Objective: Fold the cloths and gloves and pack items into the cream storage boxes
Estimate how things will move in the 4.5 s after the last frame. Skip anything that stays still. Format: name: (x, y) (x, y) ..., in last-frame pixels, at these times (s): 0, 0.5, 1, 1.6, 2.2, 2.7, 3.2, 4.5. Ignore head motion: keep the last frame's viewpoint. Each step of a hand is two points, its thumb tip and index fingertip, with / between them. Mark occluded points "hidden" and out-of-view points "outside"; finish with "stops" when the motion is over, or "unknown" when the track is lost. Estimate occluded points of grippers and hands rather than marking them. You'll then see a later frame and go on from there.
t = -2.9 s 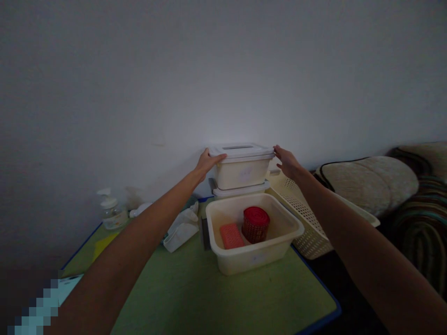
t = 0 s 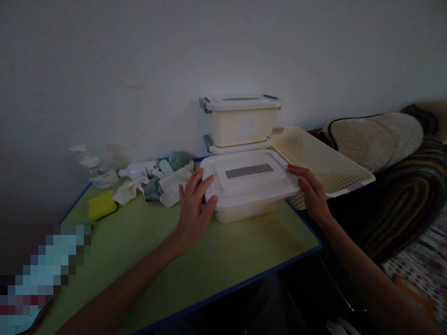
left hand: (213, 193)/(214, 178) (215, 193)/(214, 178) (214, 191)/(206, 174) (214, 190)/(199, 170) (215, 189)/(202, 167) (215, 190)/(203, 168) (214, 187)/(203, 166) (226, 139)/(220, 125)
right hand: (298, 178)/(286, 172) (293, 176)/(288, 172) (286, 175)/(286, 175) (288, 174)/(286, 164) (288, 174)/(288, 164) (288, 174)/(287, 163) (288, 172)/(287, 162) (258, 133)/(263, 126)

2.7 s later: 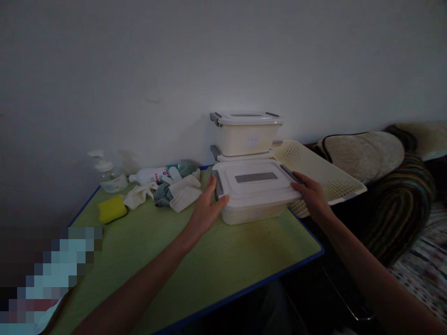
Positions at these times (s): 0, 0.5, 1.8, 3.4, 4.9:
white box lid with grey handle: (256, 181) (255, 180) (254, 191) (254, 191) (270, 116)
cream storage box with grey latches: (256, 211) (256, 211) (256, 211) (256, 211) (268, 137)
cream storage box with grey latches: (248, 139) (248, 139) (251, 138) (268, 172) (283, 71)
white box lid with grey handle: (247, 118) (247, 118) (251, 116) (273, 138) (297, 21)
left hand: (227, 195)/(214, 175) (227, 192)/(215, 173) (234, 150)/(228, 137) (240, 192)/(223, 165) (253, 114)/(242, 95)
right hand: (290, 182)/(289, 172) (290, 181)/(289, 172) (262, 145)/(266, 139) (288, 182)/(289, 172) (303, 99)/(298, 108)

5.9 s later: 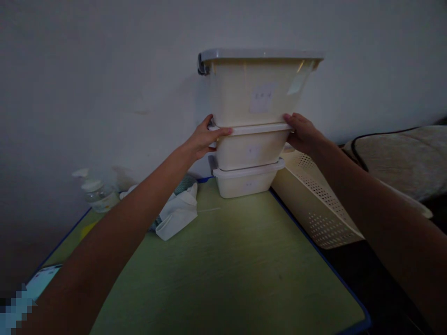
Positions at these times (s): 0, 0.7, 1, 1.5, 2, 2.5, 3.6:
white box lid with grey handle: (253, 129) (247, 123) stops
cream storage box with grey latches: (258, 92) (257, 90) (259, 89) (288, 21) hidden (285, 247) (261, 245)
white box lid with grey handle: (261, 55) (258, 52) (260, 51) (293, 31) hidden (282, 175) (259, 201)
left hand: (233, 132)/(222, 112) (232, 130)/(219, 96) (236, 114)/(225, 88) (245, 81)/(224, 35) (261, 180)/(219, 92) (233, 253)/(218, 207) (234, 255)/(219, 221)
right hand: (281, 114)/(288, 121) (280, 109)/(283, 107) (278, 103)/(283, 101) (318, 71)/(321, 63) (402, 151)/(418, 114) (318, 247)/(322, 217) (291, 243)/(288, 224)

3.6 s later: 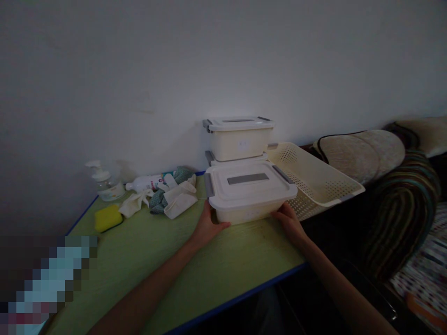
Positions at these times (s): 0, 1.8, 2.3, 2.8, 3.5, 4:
left hand: (230, 222)/(218, 200) (212, 180)/(209, 175) (207, 181)/(209, 173) (203, 185)/(203, 177) (212, 205)/(205, 173) (214, 203)/(212, 173)
right hand: (272, 211)/(270, 199) (276, 169)/(272, 176) unknown

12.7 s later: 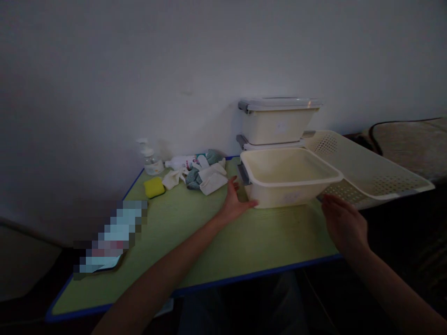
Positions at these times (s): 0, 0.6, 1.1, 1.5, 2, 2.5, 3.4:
white cloth: (213, 179) (213, 179) (213, 182) (214, 183) (217, 175) (197, 143) (179, 181)
grey-green cloth: (195, 177) (195, 177) (198, 184) (201, 184) (202, 186) (205, 180) (206, 180)
left hand: (258, 203)/(237, 177) (199, 192)/(195, 181) (204, 198)/(202, 196) (202, 196)/(199, 188) (207, 184)/(214, 174) (180, 140)/(179, 141) (158, 196)/(171, 179)
right hand: (328, 201)/(330, 199) (219, 197)/(212, 197) (209, 203)/(205, 190) (216, 197)/(209, 192) (221, 186)/(211, 177) (220, 193)/(210, 186) (218, 191)/(211, 190)

